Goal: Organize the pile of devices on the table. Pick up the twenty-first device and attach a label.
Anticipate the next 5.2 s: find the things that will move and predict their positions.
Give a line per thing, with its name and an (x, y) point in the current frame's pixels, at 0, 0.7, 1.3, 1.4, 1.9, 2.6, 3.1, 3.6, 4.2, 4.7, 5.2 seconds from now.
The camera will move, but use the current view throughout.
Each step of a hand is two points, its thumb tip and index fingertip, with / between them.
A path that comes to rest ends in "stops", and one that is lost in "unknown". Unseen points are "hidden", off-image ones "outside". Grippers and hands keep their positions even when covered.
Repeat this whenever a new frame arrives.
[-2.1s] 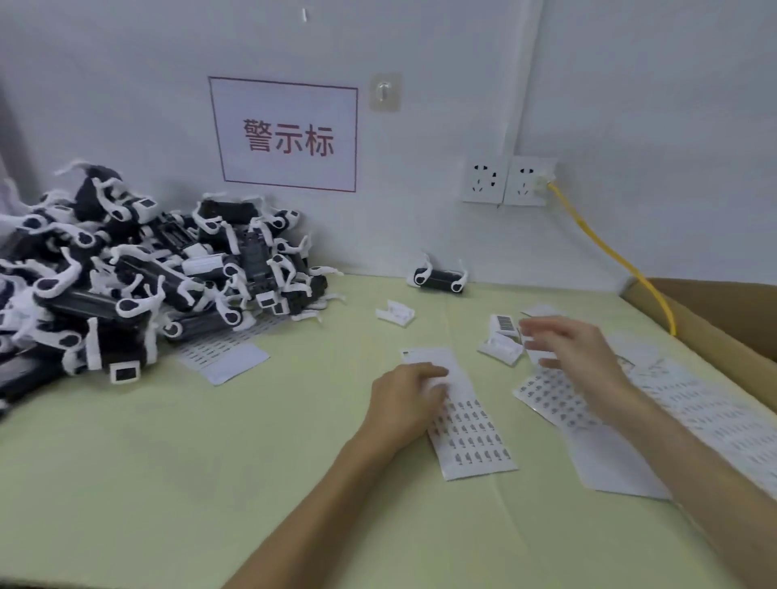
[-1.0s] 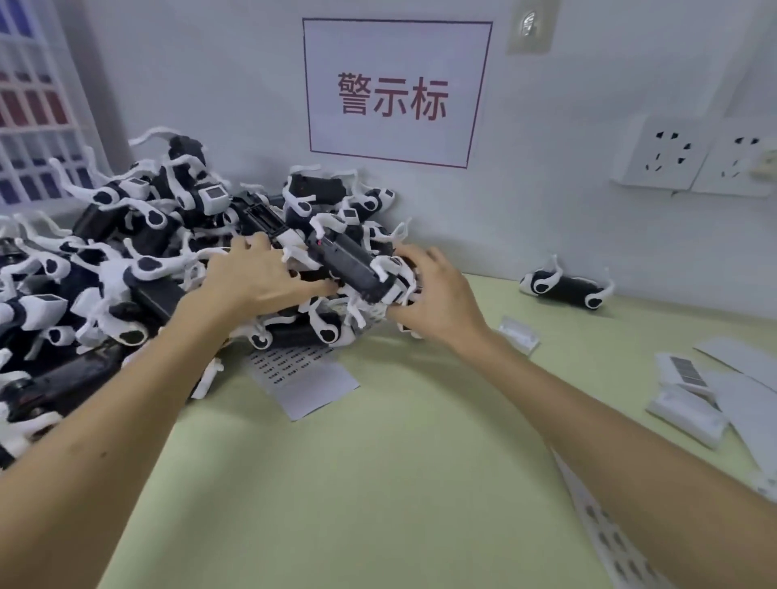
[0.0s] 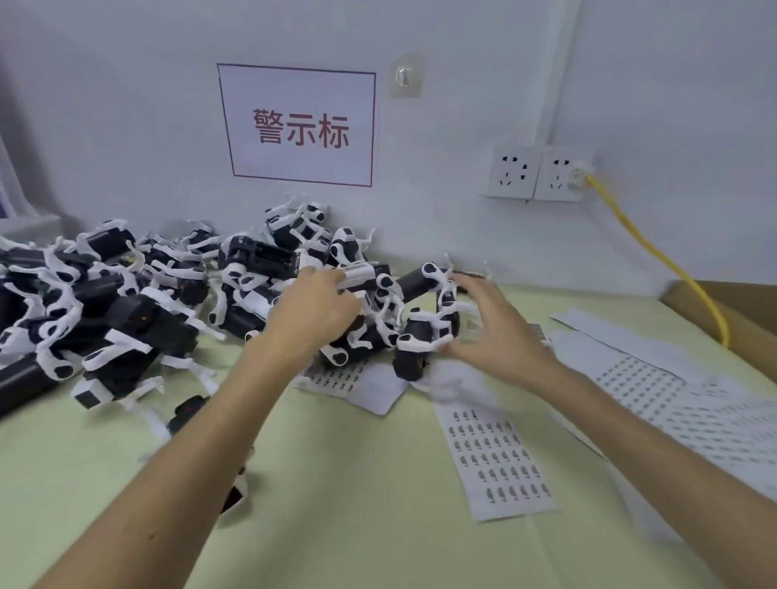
black and white robot dog toy: (420, 340) (432, 354) (471, 320) (474, 320) (446, 323) (468, 336) (484, 355) (464, 334) (499, 368) (470, 347) (454, 337)
black and white robot dog toy: (200, 440) (211, 390) (255, 399) stops
left hand: (339, 295)/(343, 271) (263, 431)/(289, 391) (459, 365)/(487, 374) (483, 348)/(505, 380) (437, 323)/(461, 330) (478, 352)/(490, 342) (492, 368)/(505, 386) (454, 332)/(480, 335) (485, 359)/(519, 369) (463, 336)/(495, 338) (457, 337)/(467, 349)
right hand: (437, 342)/(450, 274) (445, 340)/(446, 349) (527, 333)/(511, 336) (536, 335)/(518, 330) (501, 346)/(493, 321) (481, 351)/(478, 340) (486, 338)/(498, 356) (490, 351)/(470, 324) (517, 324)/(469, 338) (475, 367)/(469, 324) (505, 352)/(482, 356)

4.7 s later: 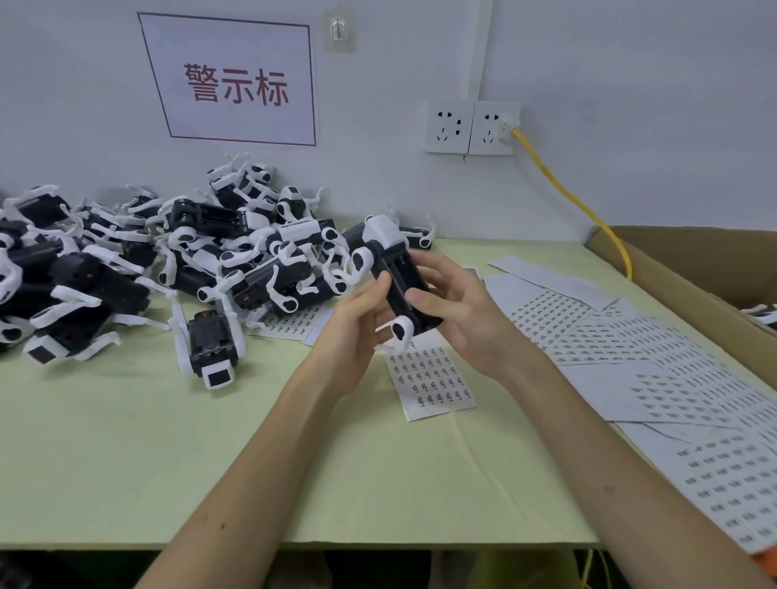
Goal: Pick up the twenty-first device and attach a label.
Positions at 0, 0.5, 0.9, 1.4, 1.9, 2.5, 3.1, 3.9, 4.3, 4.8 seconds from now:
black and white robot dog toy: (399, 279) (389, 274) (365, 275) (354, 271) (338, 261) (372, 271) (380, 270) (367, 267) stops
narrow white label sheet: (427, 370) (427, 370) (426, 365) (434, 357) (437, 283) (425, 310) (428, 310) (423, 314) (435, 312) (457, 360)
left hand: (390, 268)/(422, 271) (386, 270)/(401, 285) (372, 272)/(382, 270) (350, 262)/(361, 295) (388, 273)/(392, 266) (402, 297)/(361, 274) (405, 297)/(367, 272) (392, 295)/(358, 274) (383, 282)/(351, 272) (378, 274)/(367, 267)
right hand: (403, 296)/(400, 261) (434, 286)/(414, 291) (408, 355)/(426, 319) (439, 344)/(431, 298) (455, 264)/(448, 252) (408, 292)/(414, 281) (416, 292)/(418, 289) (449, 267)/(446, 266) (462, 270)/(456, 271) (466, 278)/(464, 281)

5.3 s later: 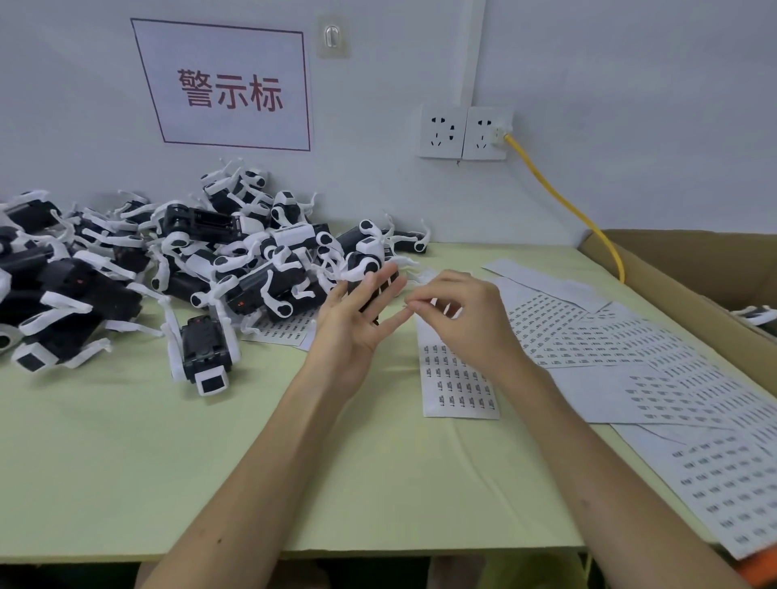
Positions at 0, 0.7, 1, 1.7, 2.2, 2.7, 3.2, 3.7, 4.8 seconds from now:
black and white robot dog toy: (367, 272) (362, 267) (359, 269) (361, 272) (359, 271) (353, 284) (371, 268) (375, 267) (357, 267)
left hand: (378, 275)/(363, 271) (377, 276)/(356, 273) (385, 282)/(356, 273) (391, 296)/(349, 276) (385, 293)/(342, 280) (342, 267)/(349, 281) (347, 260)/(353, 275) (374, 269)/(396, 262) (384, 288)/(377, 270)
right hand: (413, 304)/(407, 304) (406, 305)/(400, 306) (415, 292)/(413, 290) (425, 289)/(408, 281) (404, 293)/(399, 295) (414, 287)/(424, 284) (388, 311)/(425, 269) (409, 294)/(428, 253) (388, 309)/(382, 288)

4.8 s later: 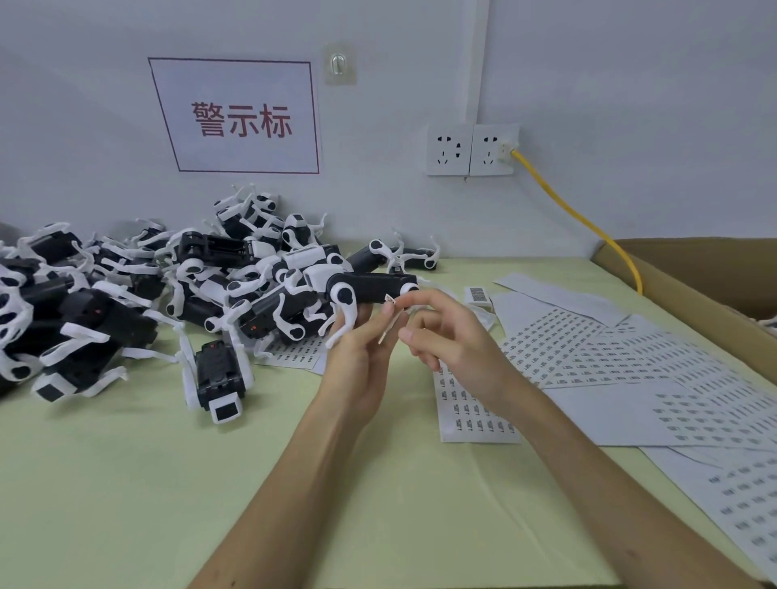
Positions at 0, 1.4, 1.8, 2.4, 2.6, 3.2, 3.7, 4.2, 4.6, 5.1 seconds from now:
black and white robot dog toy: (368, 289) (363, 295) (362, 299) (360, 298) (361, 297) (386, 296) (397, 297) (390, 300) (385, 302) (381, 292)
left hand: (396, 310)/(388, 291) (385, 307)/(379, 302) (384, 310)/(379, 300) (379, 308)/(379, 296) (383, 306)/(381, 296) (400, 310)/(403, 300) (409, 315)/(416, 315) (413, 314)/(415, 313) (399, 308)/(411, 310) (362, 295)/(400, 296)
right hand: (401, 331)/(394, 309) (396, 335)/(386, 308) (402, 327)/(384, 308) (447, 305)/(428, 303) (445, 307)/(427, 307) (423, 308)/(417, 294) (429, 312)/(429, 312) (425, 315)/(416, 314) (444, 299)/(426, 287) (433, 307)/(414, 293)

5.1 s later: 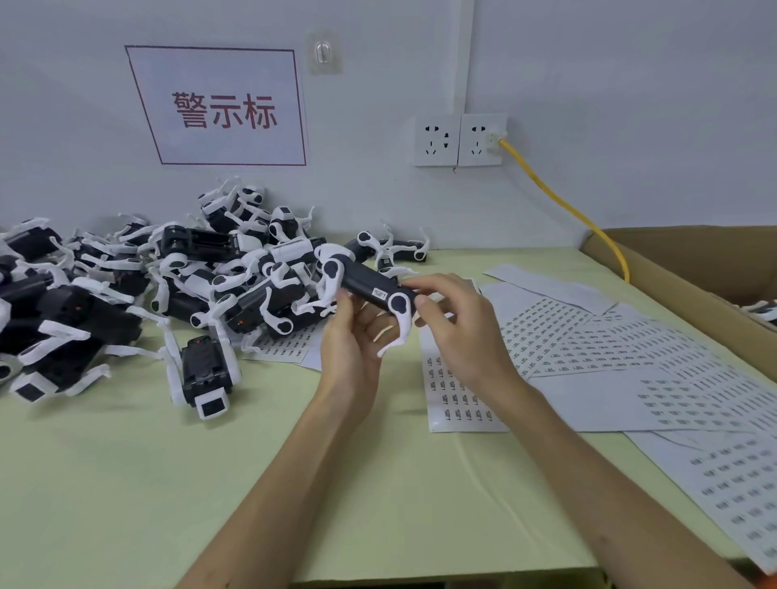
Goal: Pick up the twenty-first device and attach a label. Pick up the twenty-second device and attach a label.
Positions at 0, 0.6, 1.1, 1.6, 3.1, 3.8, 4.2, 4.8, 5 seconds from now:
black and white robot dog toy: (368, 284) (368, 289) (499, 262) (704, 264) hidden hidden hidden hidden hidden
black and white robot dog toy: (386, 261) (386, 261) (386, 261) (386, 261) (387, 276) (356, 263) (360, 270) (368, 261) (394, 274)
left hand: (349, 287)/(387, 287) (374, 293)/(399, 304) (430, 344)/(435, 340) (440, 361)/(444, 350) (417, 351)/(422, 334) (418, 313)/(402, 296) (385, 294)/(394, 282) (389, 291)/(415, 285) (405, 303)/(422, 295)
right hand: (421, 298)/(401, 285) (384, 319)/(400, 295) (513, 269)/(505, 279) (714, 274)/(699, 275) (389, 297)/(403, 278) (394, 269)/(403, 281) (407, 273)/(404, 253) (396, 287)/(401, 263) (406, 272)/(420, 274)

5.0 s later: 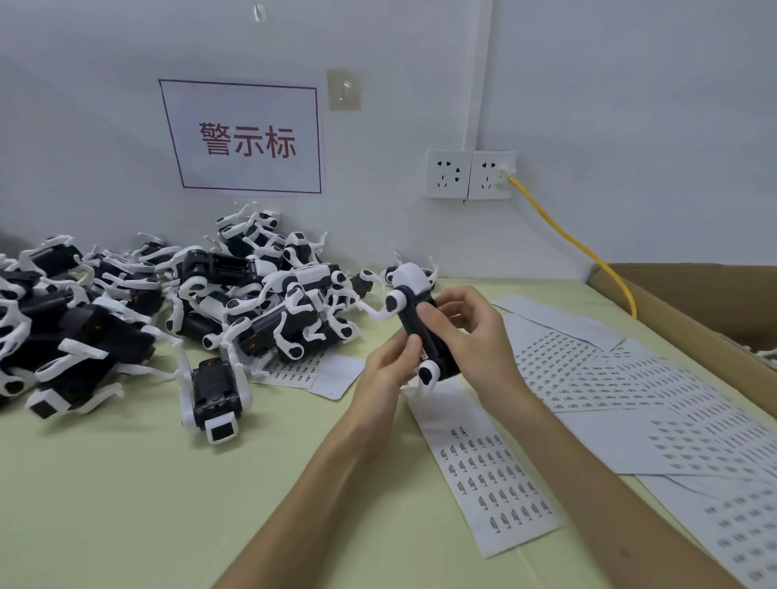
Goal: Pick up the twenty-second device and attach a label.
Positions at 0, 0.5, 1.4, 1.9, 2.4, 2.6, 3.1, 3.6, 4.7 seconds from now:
black and white robot dog toy: (424, 324) (433, 332) (405, 322) (402, 319) (394, 316) (406, 311) (611, 291) hidden hidden
black and white robot dog toy: (274, 329) (274, 329) (274, 329) (274, 329) (274, 329) (274, 329) (274, 329) (274, 329) (325, 336)
left hand: (416, 334)/(433, 326) (419, 337)/(443, 341) (403, 321)/(423, 319) (400, 322)/(414, 317) (392, 322)/(402, 315) (396, 325)/(403, 321) (435, 386)/(441, 379) (434, 387)/(441, 381) (425, 385)/(438, 375)
right hand: (419, 304)/(431, 306) (436, 302)/(444, 310) (415, 323)/(407, 298) (418, 323)/(402, 308) (405, 331)/(393, 309) (422, 314)/(407, 316) (626, 284)/(607, 276) (705, 302)/(671, 295) (345, 324)/(344, 304)

